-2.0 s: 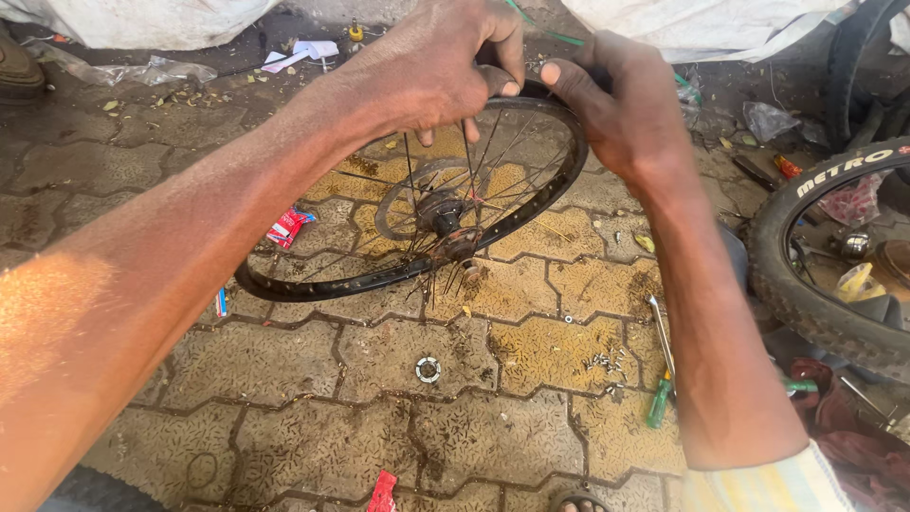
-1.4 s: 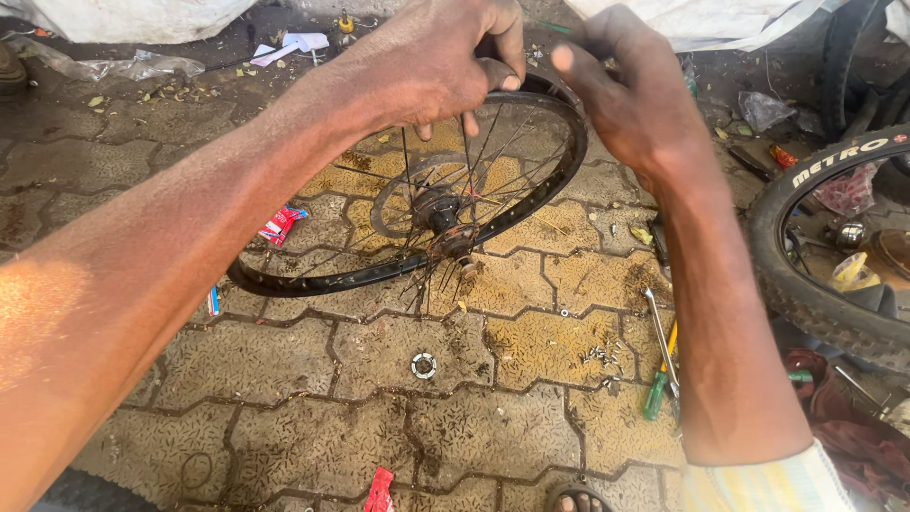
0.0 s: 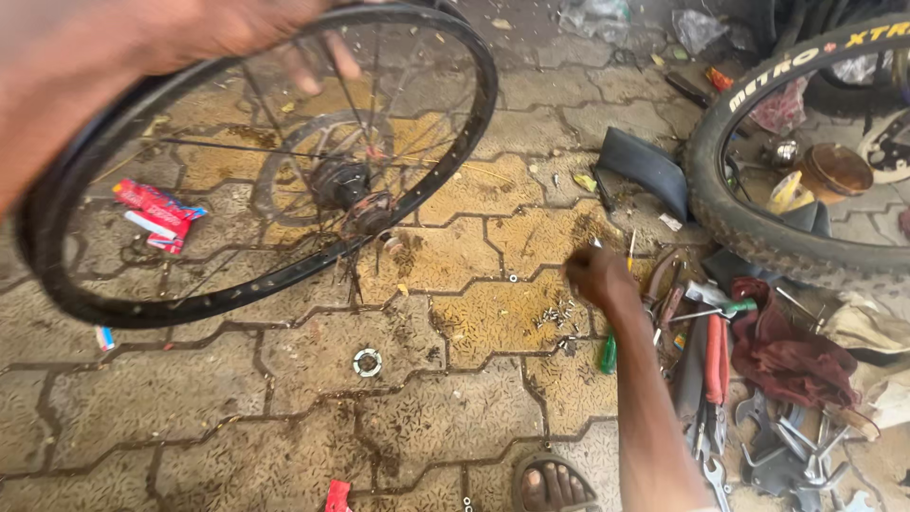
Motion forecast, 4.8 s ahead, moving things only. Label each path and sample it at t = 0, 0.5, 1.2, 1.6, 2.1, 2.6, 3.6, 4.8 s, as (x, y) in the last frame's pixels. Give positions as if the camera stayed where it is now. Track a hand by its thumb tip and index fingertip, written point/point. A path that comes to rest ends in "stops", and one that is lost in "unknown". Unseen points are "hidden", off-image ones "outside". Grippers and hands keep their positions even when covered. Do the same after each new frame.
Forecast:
black spoked bicycle wheel: (316, 176) (322, 133) (307, 103) (295, 106) (291, 117) (311, 177) (264, 234) (257, 172)
left hand: (323, 13)/(347, 20) (309, 2)/(321, 16) outside/(302, 25) outside/(299, 25) outside/(281, 22) outside outside (239, 142)/(218, 94)
right hand: (569, 270)/(565, 272) (556, 184)/(558, 182) (564, 175)/(554, 171) (537, 159)/(531, 162) (471, 156)/(468, 155) (537, 292)/(536, 284) (230, 119)/(252, 101) (425, 206)/(387, 149)

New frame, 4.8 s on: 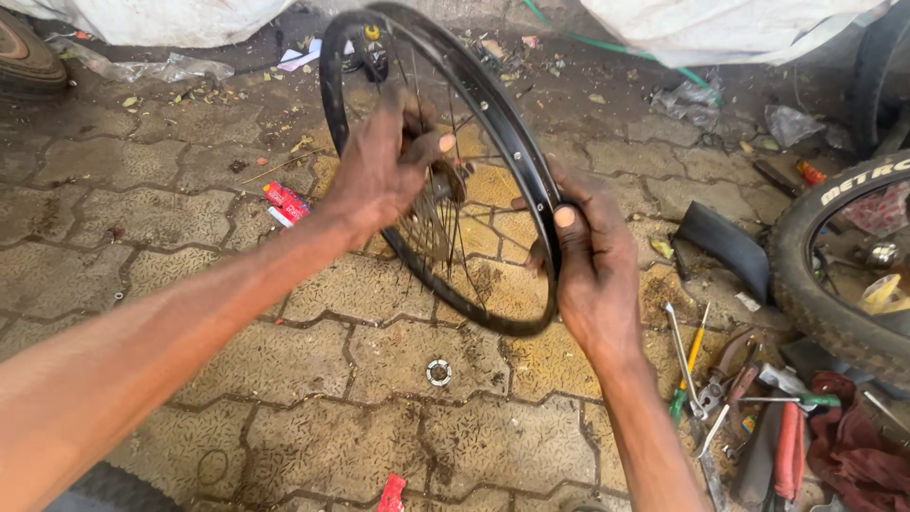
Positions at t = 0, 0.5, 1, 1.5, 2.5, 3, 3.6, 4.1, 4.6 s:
black spoked bicycle wheel: (441, 179) (467, 171) (487, 192) (486, 194) (469, 212) (456, 206) (440, 198) stops
round silver spoke wrench: (439, 373) (439, 373) (439, 373) (439, 373) (456, 360) (464, 354) (506, 330) (505, 290) (489, 83)
left hand: (421, 160)/(418, 125) (470, 80)/(499, 21) (528, 109)/(528, 93) (519, 106)/(502, 98) (546, 86)/(520, 83) unknown
right hand: (562, 216)/(547, 171) (619, 150)/(601, 129) (599, 111)/(607, 106) (584, 90)/(588, 94) (446, 380)/(437, 369) (469, 369)/(464, 339) (512, 354)/(509, 304) (504, 312)/(508, 259) (487, 114)/(499, 88)

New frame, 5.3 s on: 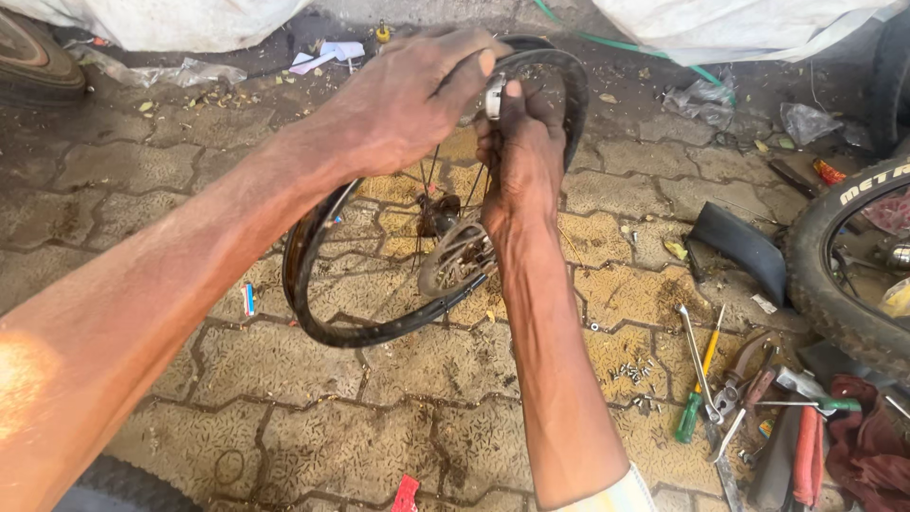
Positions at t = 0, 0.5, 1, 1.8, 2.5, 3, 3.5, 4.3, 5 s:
round silver spoke wrench: (495, 97) (501, 96) (516, 102) (526, 98) (527, 94) (525, 98) (530, 93) (528, 94) (513, 82)
left hand: (486, 57)/(502, 54) (499, 60)/(498, 71) (526, 67)/(526, 69) (525, 60)/(529, 65) (520, 60)/(527, 64) (522, 62)/(526, 64) (520, 55)/(523, 61) (521, 47)/(523, 54) (505, 70)/(505, 55)
right hand: (509, 88)/(493, 88) (528, 89)/(517, 95) (514, 115)/(530, 89) (545, 104)/(529, 104) (523, 121)/(525, 103) (532, 108)/(525, 97) (539, 101)/(522, 94) (537, 101)/(525, 95) (522, 109)/(526, 78)

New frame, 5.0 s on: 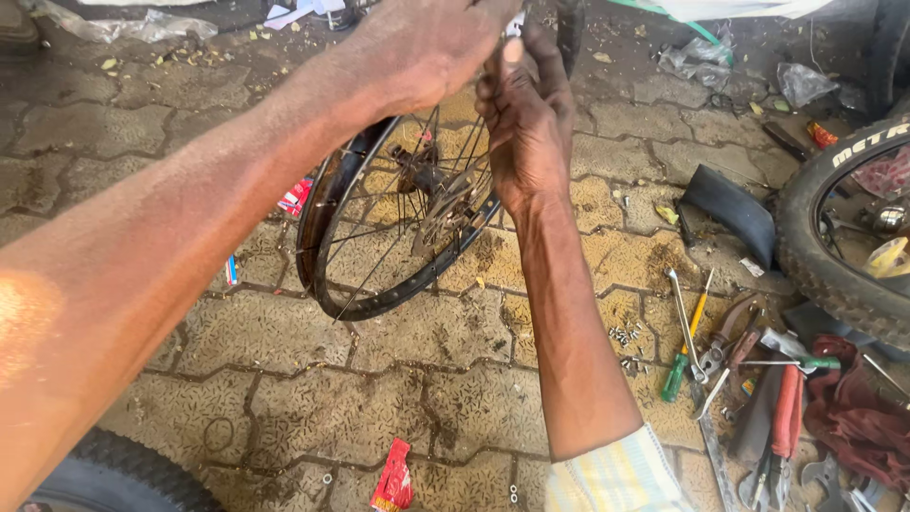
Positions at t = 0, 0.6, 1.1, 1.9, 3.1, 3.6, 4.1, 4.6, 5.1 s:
round silver spoke wrench: (513, 27) (519, 41) (521, 45) (519, 40) (508, 39) (508, 39) (503, 40) (459, 64) (471, 62)
left hand: (500, 23)/(499, 6) outside/(522, 5) outside/(524, 8) outside/(517, 2) outside outside (484, 1)/outside (474, 4)/(521, 2) (477, 9)/outside
right hand: (518, 67)/(522, 33) (526, 51)/(518, 41) (522, 53)/(522, 38) (518, 71)/(521, 40) (529, 62)/(518, 46) (518, 60)/(516, 38) (537, 40)/(516, 44) (462, 84)/(463, 48) (477, 68)/(474, 68)

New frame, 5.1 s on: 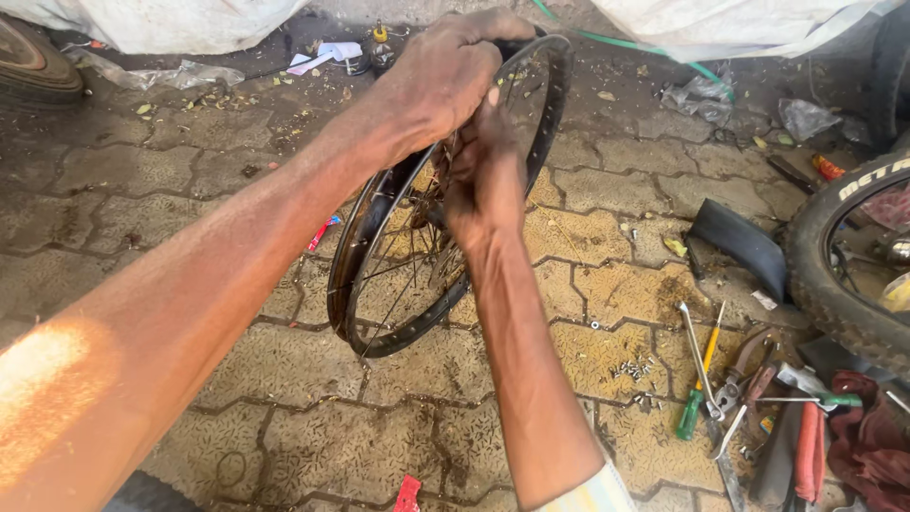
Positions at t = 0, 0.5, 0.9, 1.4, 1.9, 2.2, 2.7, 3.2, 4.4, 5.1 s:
round silver spoke wrench: (476, 108) (486, 106) (494, 104) (478, 106) hidden hidden hidden (498, 99) hidden hidden
left hand: (480, 63)/(527, 41) (485, 58)/(527, 45) (487, 57)/(531, 52) (477, 62)/(519, 43) (468, 58)/(506, 53) (485, 54)/(527, 44) (486, 56)/(528, 51) (493, 66)/(533, 58) outside/(530, 46) outside/(528, 45)
right hand: (481, 113)/(479, 113) (461, 113)/(491, 82) (485, 102)/(469, 96) (488, 95)/(467, 100) (490, 105)/(459, 119) (478, 127)/(481, 106) (495, 117)/(477, 118) (492, 111)/(477, 108) (505, 106)/(488, 113) (505, 104)/(492, 105)

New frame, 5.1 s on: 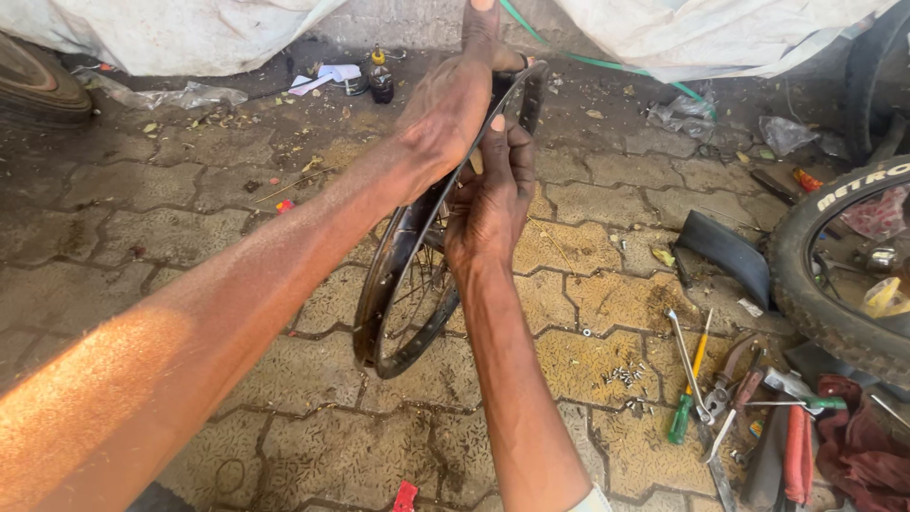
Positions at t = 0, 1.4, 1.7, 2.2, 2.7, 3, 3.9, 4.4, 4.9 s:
black spoked bicycle wheel: (435, 230) (435, 230) (434, 233) (434, 233) (441, 234) (436, 232) (447, 231) (449, 226) (458, 244)
left hand: (476, 13)/(523, 70) (482, 7)/(529, 72) (481, 14)/(527, 68) (480, 8)/(530, 71) (491, 36)/(529, 80) (493, 56)/(525, 86) (518, 103)/(537, 91) (490, 127)/(514, 74) (488, 160)/(500, 164)
right hand: (502, 125)/(489, 125) (495, 141)/(490, 130) (492, 129)/(481, 123) (495, 134)/(481, 135) (476, 170)/(484, 140) (473, 173)/(469, 150) (581, 92)/(574, 72) (565, 101)/(564, 78) (560, 106)/(535, 73)

